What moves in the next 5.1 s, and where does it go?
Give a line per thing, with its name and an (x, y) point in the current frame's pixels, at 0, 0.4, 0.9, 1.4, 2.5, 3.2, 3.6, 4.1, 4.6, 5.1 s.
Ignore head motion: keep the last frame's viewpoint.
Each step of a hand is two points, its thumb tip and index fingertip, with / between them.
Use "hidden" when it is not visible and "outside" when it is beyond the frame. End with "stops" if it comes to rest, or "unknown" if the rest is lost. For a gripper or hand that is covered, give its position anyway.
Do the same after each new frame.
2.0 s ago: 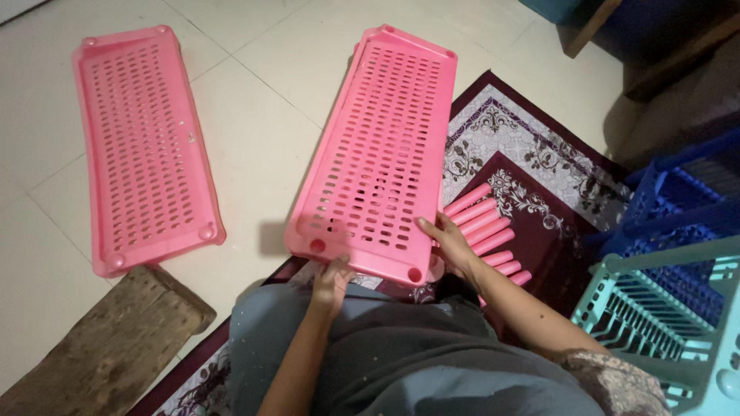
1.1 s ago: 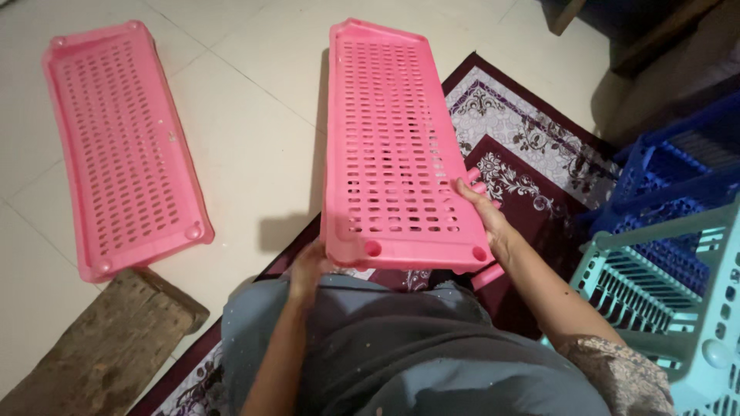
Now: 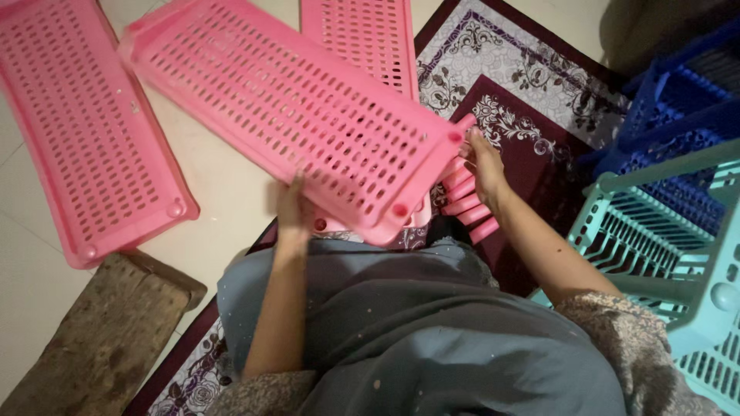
pink perforated plastic shelf: (295, 113) (293, 117) (310, 134) (306, 132) (397, 135) (264, 83) (199, 93) (228, 91) (222, 101) (227, 94)
left hand: (300, 173)/(294, 156) (355, 165)/(353, 156) (351, 196)/(355, 191) (177, 207)/(162, 215) (284, 215)/(306, 204) (230, 210)/(236, 195) (215, 205)/(214, 192) (237, 200)/(242, 189) (236, 193)/(246, 188) (255, 195)/(261, 191)
right hand: (476, 131)/(460, 137) (455, 164)/(424, 172) (432, 156)/(413, 171) (426, 160)/(416, 173) (427, 164)/(443, 150) (410, 166)/(398, 164) (431, 177)/(419, 176) (465, 165)/(458, 164) (515, 180)/(526, 178) (516, 183)/(541, 178)

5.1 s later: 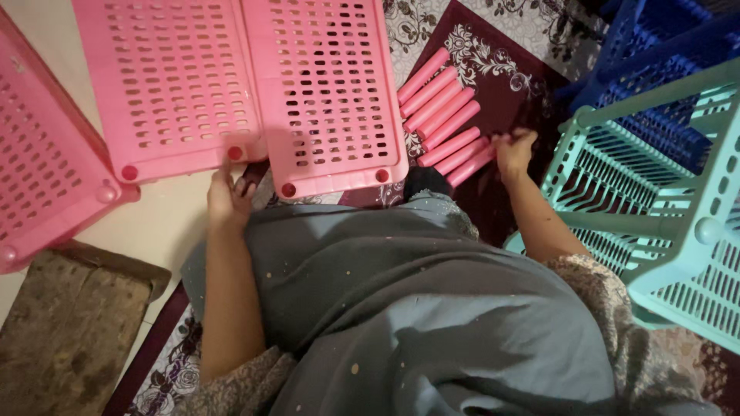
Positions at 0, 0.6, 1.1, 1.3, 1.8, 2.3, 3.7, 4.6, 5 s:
pink plastic tube: (472, 165) (415, 130) (369, 168) (326, 165) (239, 184) (250, 188) (262, 177) (255, 184) (256, 177)
left hand: (221, 163)/(228, 158) (301, 169)/(290, 154) (297, 168)/(286, 151) (276, 170)/(268, 158) (279, 174)/(290, 163) (281, 178)/(281, 158) (316, 169)/(297, 177) (302, 151)/(292, 170) (313, 167)/(298, 172)
right hand: (495, 135)/(520, 129) (450, 97)/(459, 87) (378, 123)/(360, 133) (351, 157)/(340, 144) (303, 165)/(292, 150) (280, 189)/(273, 176) (369, 182)/(352, 159) (374, 180)/(356, 159) (377, 177)/(355, 158)

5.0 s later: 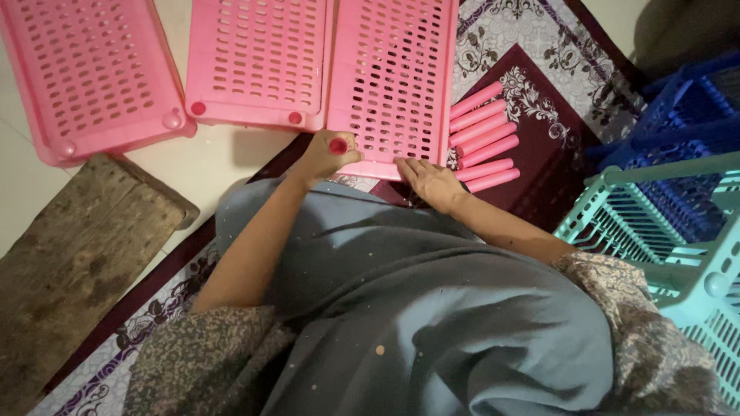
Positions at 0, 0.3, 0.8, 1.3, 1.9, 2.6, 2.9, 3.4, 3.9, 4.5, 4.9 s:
left hand: (364, 155)/(348, 157) (361, 136)/(347, 152) (359, 130)/(351, 151) (360, 150)/(348, 157) (360, 147)/(345, 155) (357, 146)/(346, 154) (355, 134)/(342, 144) (359, 152)/(348, 157) (356, 143)/(345, 154) (357, 141)/(342, 145) (358, 154)/(350, 158)

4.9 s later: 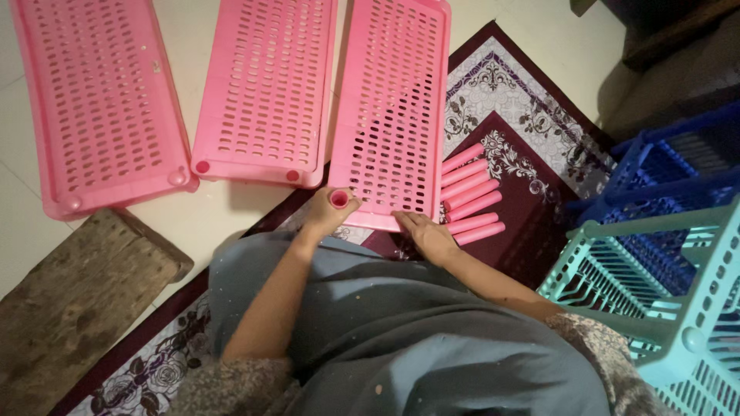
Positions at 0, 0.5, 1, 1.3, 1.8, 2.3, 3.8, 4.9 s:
right hand: (415, 236)/(397, 210) (397, 218)/(390, 185) (352, 209)/(325, 201) (341, 214)/(334, 200) (408, 235)/(381, 207) (402, 231)/(382, 209) (398, 233)/(377, 205) (447, 238)/(454, 218)

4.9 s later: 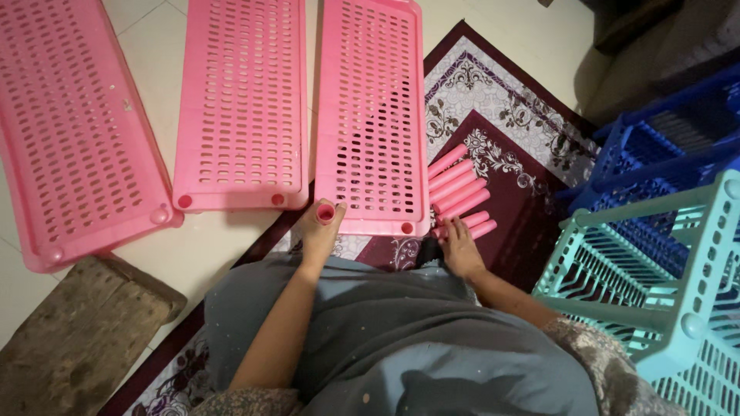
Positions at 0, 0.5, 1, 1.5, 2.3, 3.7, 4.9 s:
pink plastic tube: (478, 230) (476, 237) (476, 238) (445, 226) (449, 206) (451, 232) (440, 236)
right hand: (442, 240)/(447, 219) (462, 249)/(455, 231) (458, 253)/(450, 238) (456, 230)/(458, 215) (449, 192)/(460, 168) (431, 230)/(431, 212) (439, 225)/(431, 210)

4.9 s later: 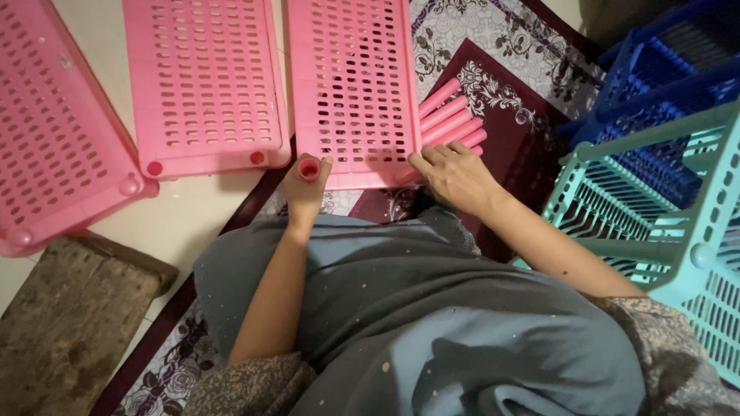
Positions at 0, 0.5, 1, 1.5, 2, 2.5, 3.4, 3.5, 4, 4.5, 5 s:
left hand: (329, 161)/(319, 173) (330, 161)/(320, 173) (332, 169)/(323, 179) (324, 168)/(310, 175) (332, 167)/(323, 178) (405, 207)/(363, 177) (431, 183)/(416, 186) (433, 183)/(417, 186) (431, 185)/(422, 184) (432, 181)/(423, 183) (432, 173)/(420, 183)
right hand: (428, 176)/(419, 160) (419, 178)/(421, 162) (419, 186)/(415, 164) (401, 193)/(408, 172) (390, 188)/(402, 188) (417, 211)/(417, 173) (416, 219)/(417, 190) (417, 218)/(419, 196) (416, 220)/(420, 202) (416, 219)/(419, 197) (417, 221)/(415, 195)

